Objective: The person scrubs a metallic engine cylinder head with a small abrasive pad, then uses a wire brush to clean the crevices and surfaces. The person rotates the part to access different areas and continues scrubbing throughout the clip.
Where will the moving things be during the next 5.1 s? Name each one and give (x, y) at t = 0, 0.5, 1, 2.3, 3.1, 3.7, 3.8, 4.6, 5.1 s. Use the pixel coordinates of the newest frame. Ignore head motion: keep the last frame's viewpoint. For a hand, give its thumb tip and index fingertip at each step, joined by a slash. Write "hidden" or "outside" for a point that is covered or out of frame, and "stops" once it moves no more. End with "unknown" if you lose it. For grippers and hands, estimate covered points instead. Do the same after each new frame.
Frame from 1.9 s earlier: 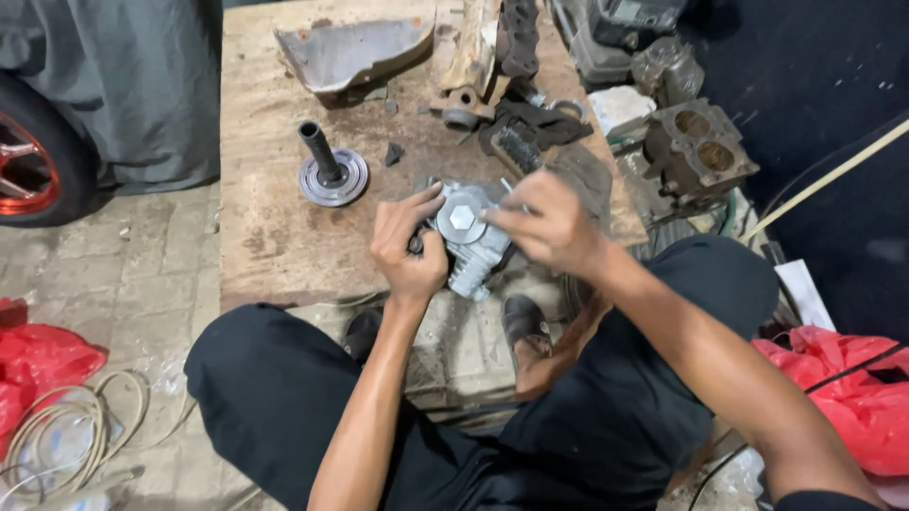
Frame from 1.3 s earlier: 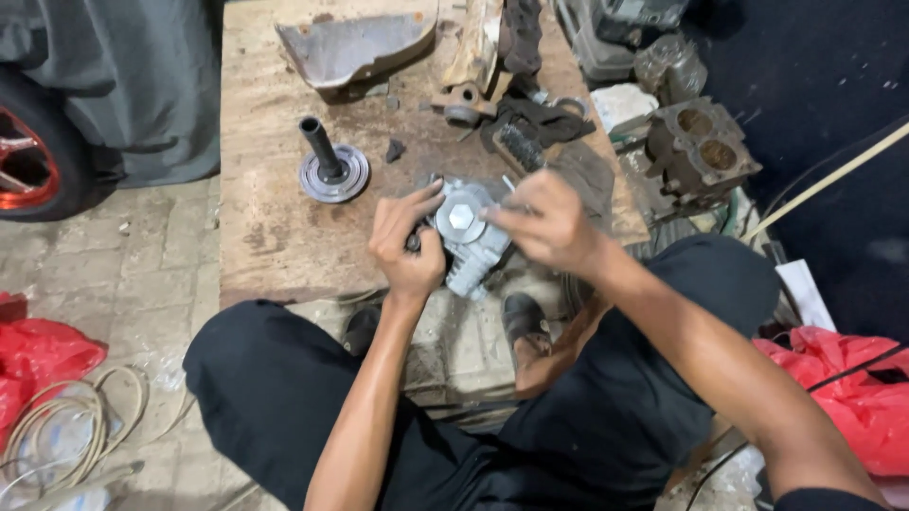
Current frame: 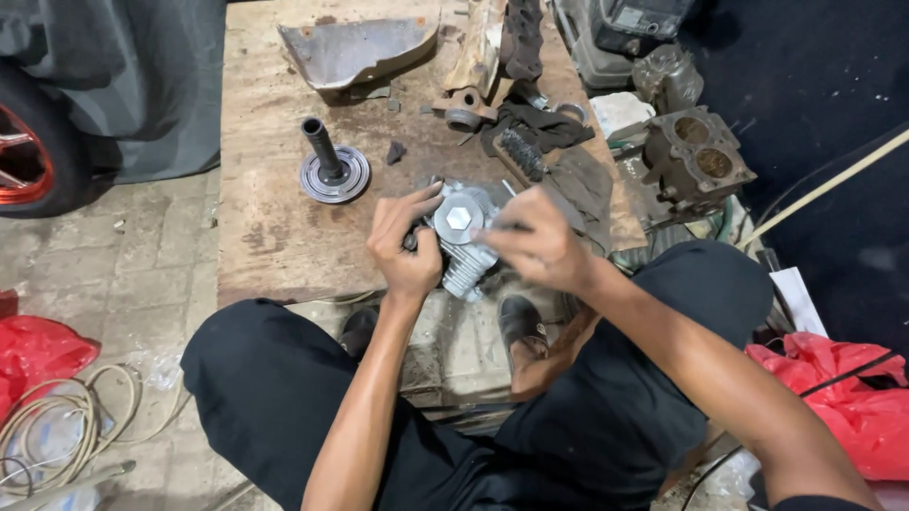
small grey abrasive pad: hidden (490, 215) (483, 235) (595, 148) (574, 157) (493, 230) (489, 222) (478, 205) (487, 209)
right hand: (487, 238)/(476, 236) (493, 222)/(488, 221) (485, 236)/(486, 235) (597, 142)/(589, 139) (579, 156)/(572, 134) (489, 232)/(489, 224) (484, 221)/(487, 216) (474, 212)/(484, 206) (467, 216)/(475, 214)

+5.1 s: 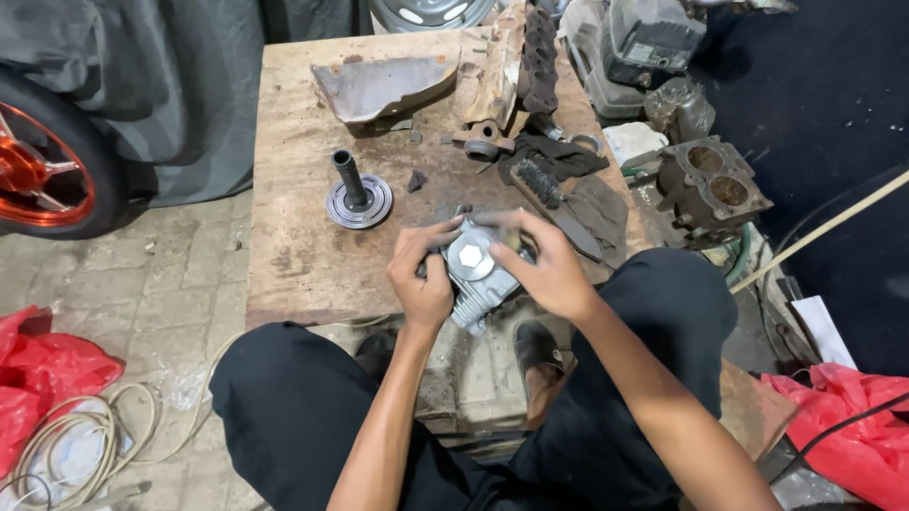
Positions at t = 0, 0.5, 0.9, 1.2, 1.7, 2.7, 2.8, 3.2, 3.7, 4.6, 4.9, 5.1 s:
silver finned engine cylinder head: (476, 271) (477, 272) (473, 268) (474, 266) (487, 274) (499, 264) (497, 267) (489, 271) (496, 278) (486, 280) stops
small grey abrasive pad: (500, 238) (503, 241) (494, 234) (491, 218) (505, 226) (532, 243) (530, 249) (513, 247) (520, 246) (509, 236) (511, 231) (517, 245)
left hand: (436, 250)/(466, 238) (437, 250)/(468, 239) (434, 245)/(461, 234) (439, 244)/(464, 229) (450, 245)/(477, 233) (467, 239)/(489, 234) (461, 239)/(484, 234) (465, 240)/(475, 237) (484, 235)/(481, 242) (471, 235)/(472, 244) stops
right hand: (481, 245)/(488, 243) (483, 240)/(495, 245) (476, 243)/(489, 241) (476, 223)/(487, 224) (491, 226)/(501, 229) (523, 250)/(529, 236) (521, 254)/(527, 244) (505, 257)/(503, 245) (511, 251)/(513, 239) (497, 244)/(499, 237) (498, 245)/(505, 238) (498, 254)/(505, 244)

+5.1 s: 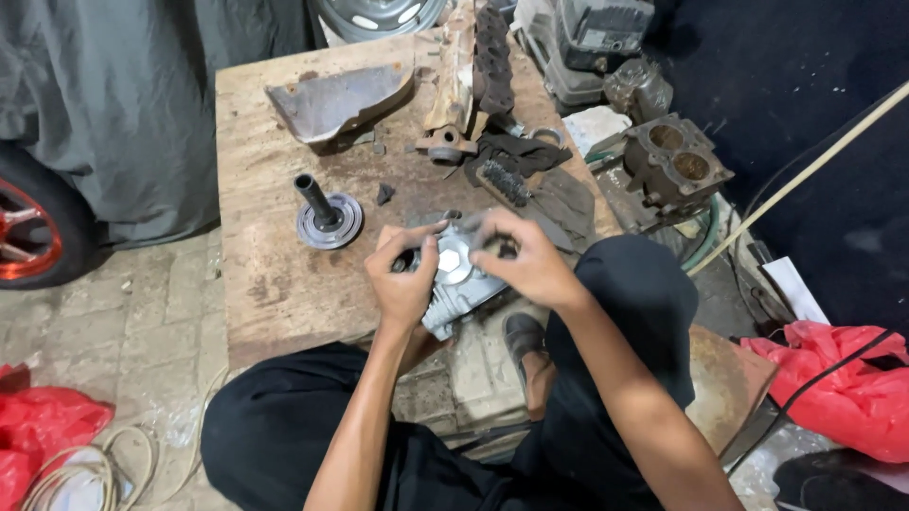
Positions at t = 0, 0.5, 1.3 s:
left hand: (433, 240)/(436, 249) (436, 241)/(435, 251) (432, 243)/(437, 229)

